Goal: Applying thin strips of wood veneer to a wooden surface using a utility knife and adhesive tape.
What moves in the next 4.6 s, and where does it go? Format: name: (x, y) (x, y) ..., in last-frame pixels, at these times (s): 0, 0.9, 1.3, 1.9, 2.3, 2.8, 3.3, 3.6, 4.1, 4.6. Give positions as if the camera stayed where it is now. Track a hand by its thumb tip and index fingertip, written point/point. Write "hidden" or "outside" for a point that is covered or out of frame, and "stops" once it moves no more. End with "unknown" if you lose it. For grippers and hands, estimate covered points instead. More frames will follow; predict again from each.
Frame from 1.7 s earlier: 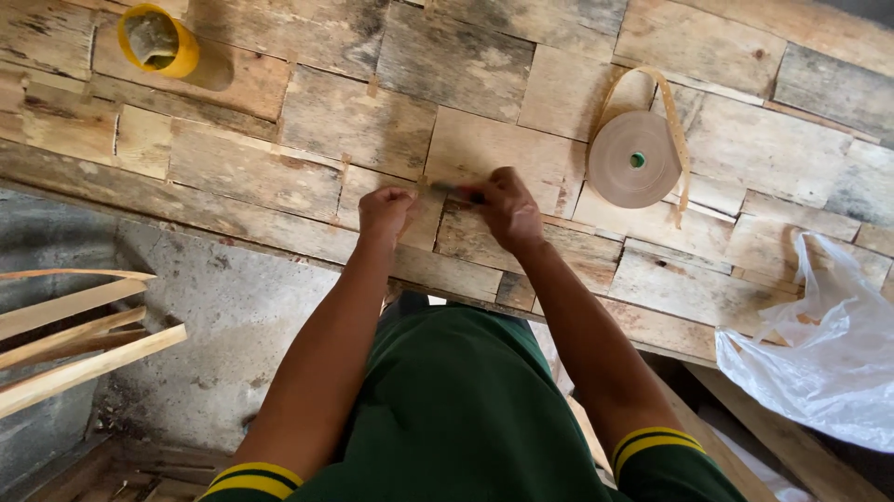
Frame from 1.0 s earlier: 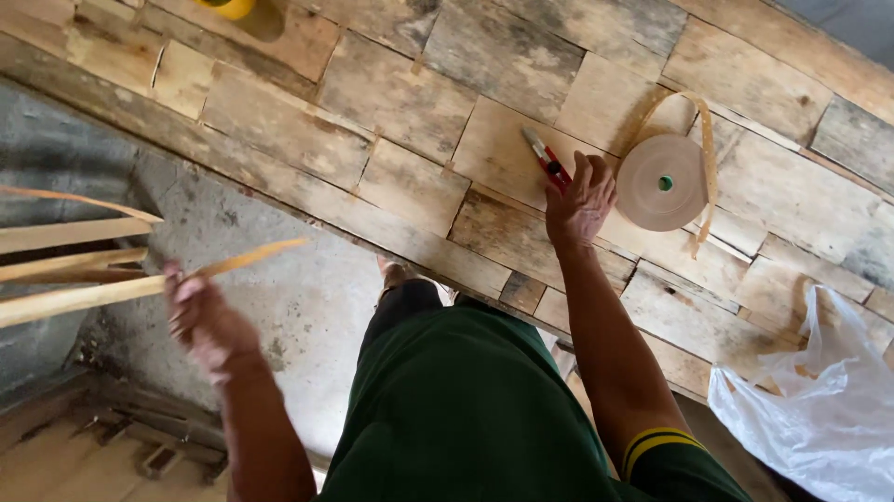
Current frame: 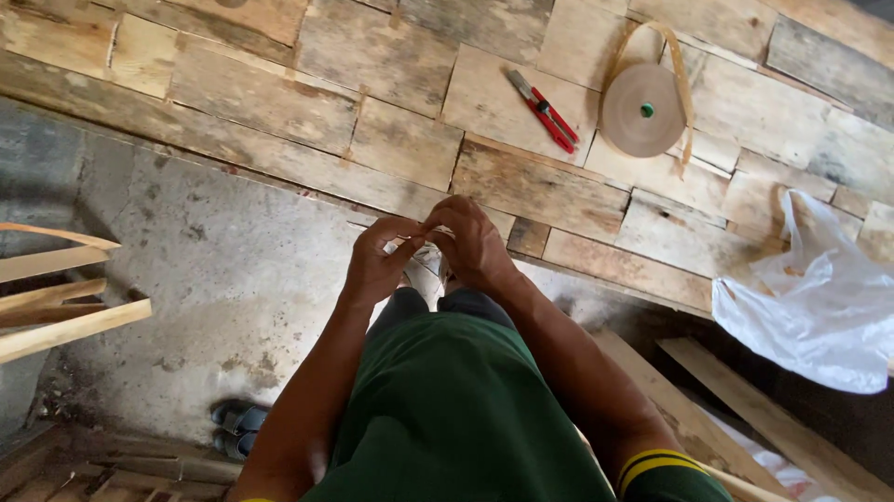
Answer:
short strip of brown paper tape: (423, 234) (415, 277) (479, 269) (465, 265) (438, 279) (423, 280) (415, 278) (413, 277) (409, 265) (391, 296)
left hand: (420, 242)/(421, 230) (408, 210)/(417, 192) (454, 216)/(468, 188) (458, 219)/(466, 189) (455, 221)/(468, 191) (447, 217)/(467, 190) (439, 214)/(468, 191) (436, 210)/(467, 193) (422, 180)/(440, 154) (376, 287)/(400, 268)
right hand: (431, 235)/(429, 226) (438, 295)/(432, 280) (500, 271)/(503, 266) (493, 278)/(496, 271) (463, 304)/(460, 303) (441, 315)/(441, 311) (429, 318)/(428, 316) (426, 322)/(425, 319) (418, 331)/(418, 327) (399, 346)/(394, 337)

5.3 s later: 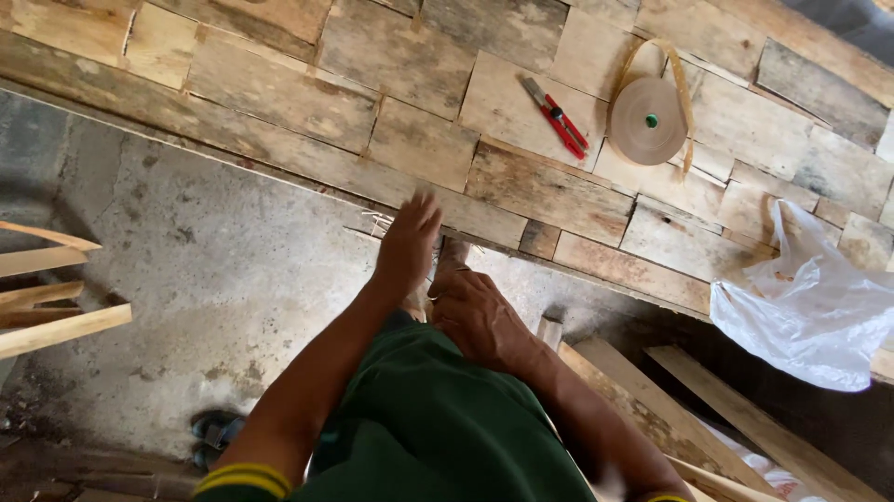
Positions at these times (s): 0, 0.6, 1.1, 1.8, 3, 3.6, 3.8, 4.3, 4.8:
short strip of brown paper tape: (426, 298) (431, 312) (449, 312) (446, 301) (463, 220) (460, 193) stops
left hand: (432, 232)/(439, 209) (479, 187)/(485, 148) (483, 183)/(492, 145) (483, 181)/(494, 143) (455, 231)/(453, 236) (463, 197)/(457, 216) (458, 203)/(456, 217) (464, 193)/(452, 213) (451, 202)/(440, 210)
right hand: (436, 329)/(436, 321) (451, 347)/(451, 344) (458, 341)/(457, 340) (455, 335)/(456, 334) (474, 208)/(476, 205) (463, 190)/(465, 185) (462, 190)/(465, 186) (463, 189)/(468, 185) (469, 179)/(487, 154)

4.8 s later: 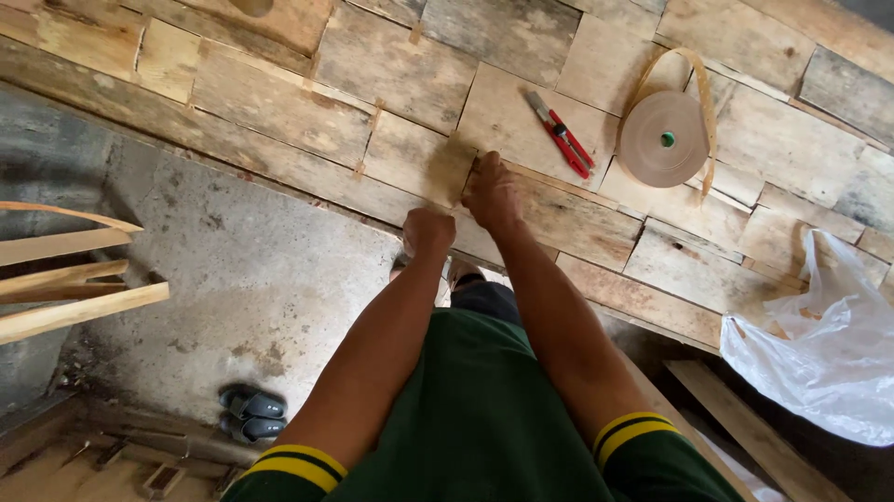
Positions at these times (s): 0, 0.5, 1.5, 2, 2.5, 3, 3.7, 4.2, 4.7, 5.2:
red utility knife: (560, 132) (560, 132) (557, 138) (492, 224) (481, 226) (525, 228) (657, 281) (647, 289) stops
short strip of brown paper tape: (458, 208) (461, 202) (451, 220) (447, 226) (444, 228) (439, 228) (399, 277) (464, 292) (501, 309) (469, 348)
left hand: (448, 214)/(438, 222) (441, 218)/(434, 227) (446, 223)/(438, 231) (449, 230)/(449, 233) (448, 230)/(448, 232) (442, 227)/(442, 230) (402, 297)/(398, 289) (459, 302)/(459, 296) (493, 313)/(498, 304) (460, 266)/(480, 262)
right hand: (464, 194)/(484, 169) (463, 205)/(485, 176) (559, 154)/(571, 148) (511, 239)/(510, 224) (501, 243)/(501, 226) (551, 241)/(529, 227) (652, 306)/(671, 293) (574, 291)/(581, 283) (510, 313)/(510, 306) (489, 374)/(482, 360)

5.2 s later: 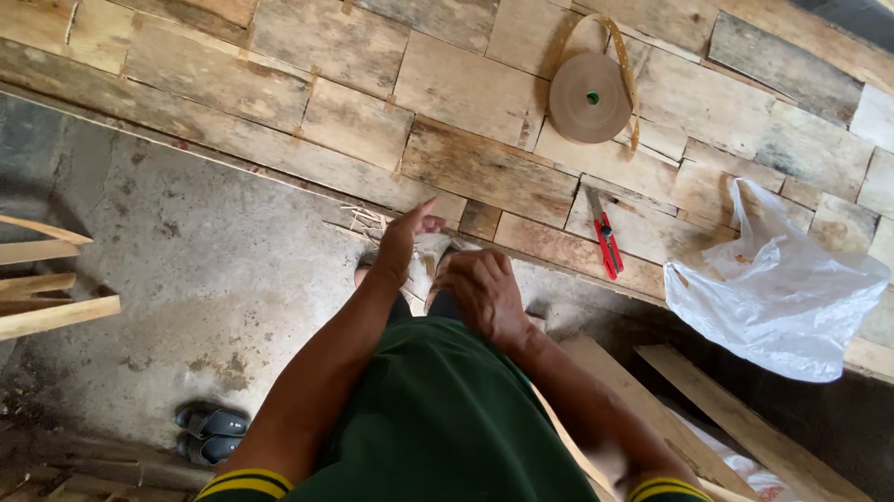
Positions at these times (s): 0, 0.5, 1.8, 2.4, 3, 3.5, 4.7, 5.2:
short strip of brown paper tape: (429, 265) (472, 222) (474, 205) stops
left hand: (423, 209)/(443, 207) (456, 241)/(460, 239) (467, 216)/(458, 233) (466, 211)/(456, 220) (462, 211)/(452, 225) (462, 210)/(452, 220) (473, 214)/(445, 215) (470, 213)/(441, 213)
right hand: (451, 291)/(442, 275) (488, 205)/(492, 204) (484, 189)/(483, 184) (480, 185)/(482, 184) (482, 187)/(485, 178) (480, 202)/(510, 155) (475, 214)/(501, 160) (474, 220)/(499, 159)

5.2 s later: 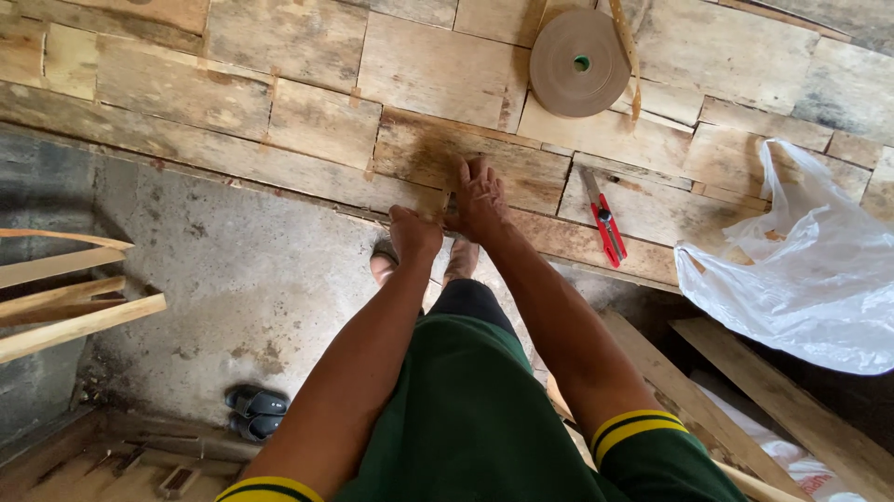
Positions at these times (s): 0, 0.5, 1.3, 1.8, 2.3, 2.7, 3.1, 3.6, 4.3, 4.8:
red utility knife: (603, 218) (600, 213) (484, 227) (475, 225) (474, 227) (513, 214) (600, 207) (600, 228) stops
short strip of brown paper tape: (443, 208) (443, 206) (440, 214) (439, 220) (439, 225) (392, 211) hidden hidden hidden (288, 195)
left hand: (440, 211)/(411, 214) (445, 232)/(416, 217) (436, 225)/(415, 221) (430, 228)/(416, 221) (432, 227)/(419, 219) (403, 213)/(385, 206) (426, 208)/(384, 155) (435, 218)/(380, 150) (423, 212)/(382, 158) (307, 197)/(252, 171)
right hand: (442, 220)/(463, 152) (579, 218)/(606, 190) (511, 244)/(498, 225) (497, 243)/(486, 225) (495, 245)/(486, 223) (530, 232)/(517, 220) (597, 231)/(614, 219) (438, 202)/(459, 158) (440, 193)/(465, 157) (443, 229)/(448, 174)

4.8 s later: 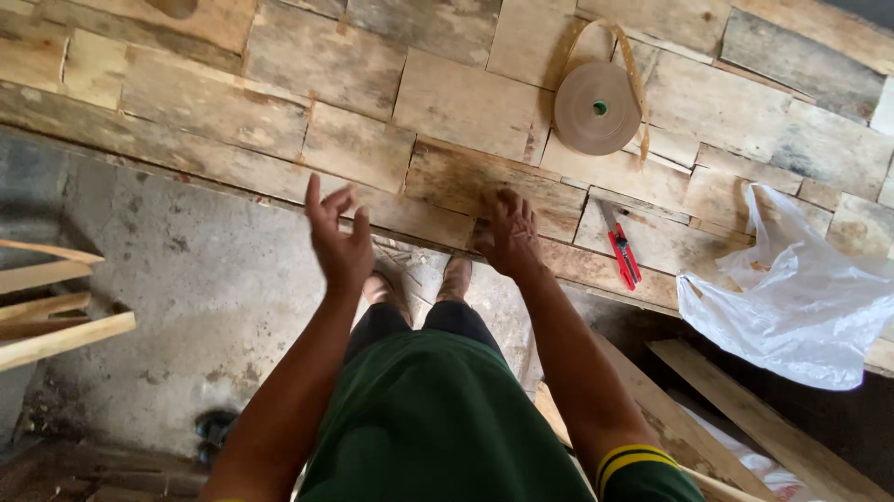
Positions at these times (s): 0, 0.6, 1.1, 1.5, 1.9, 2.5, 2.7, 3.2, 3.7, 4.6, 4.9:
short strip of brown paper tape: (344, 204) (384, 254) (326, 237) (329, 233) (324, 220) (117, 48) outside outside outside outside outside
left hand: (362, 206)/(311, 177) (362, 262)/(332, 210) (303, 270)/(242, 218) (298, 265)/(222, 233) (270, 250)/(189, 218) (78, 139)/(43, 111) (83, 112)/(53, 104) outside outside outside/(118, 2) (44, 14)/(134, 16)
right hand: (476, 245)/(486, 193) (387, 272)/(380, 232) (367, 274)/(369, 242) (389, 241)/(387, 245) (381, 217)/(392, 220) (146, 18)/(168, 27) outside outside/(184, 1) outside/(197, 1) outside outside

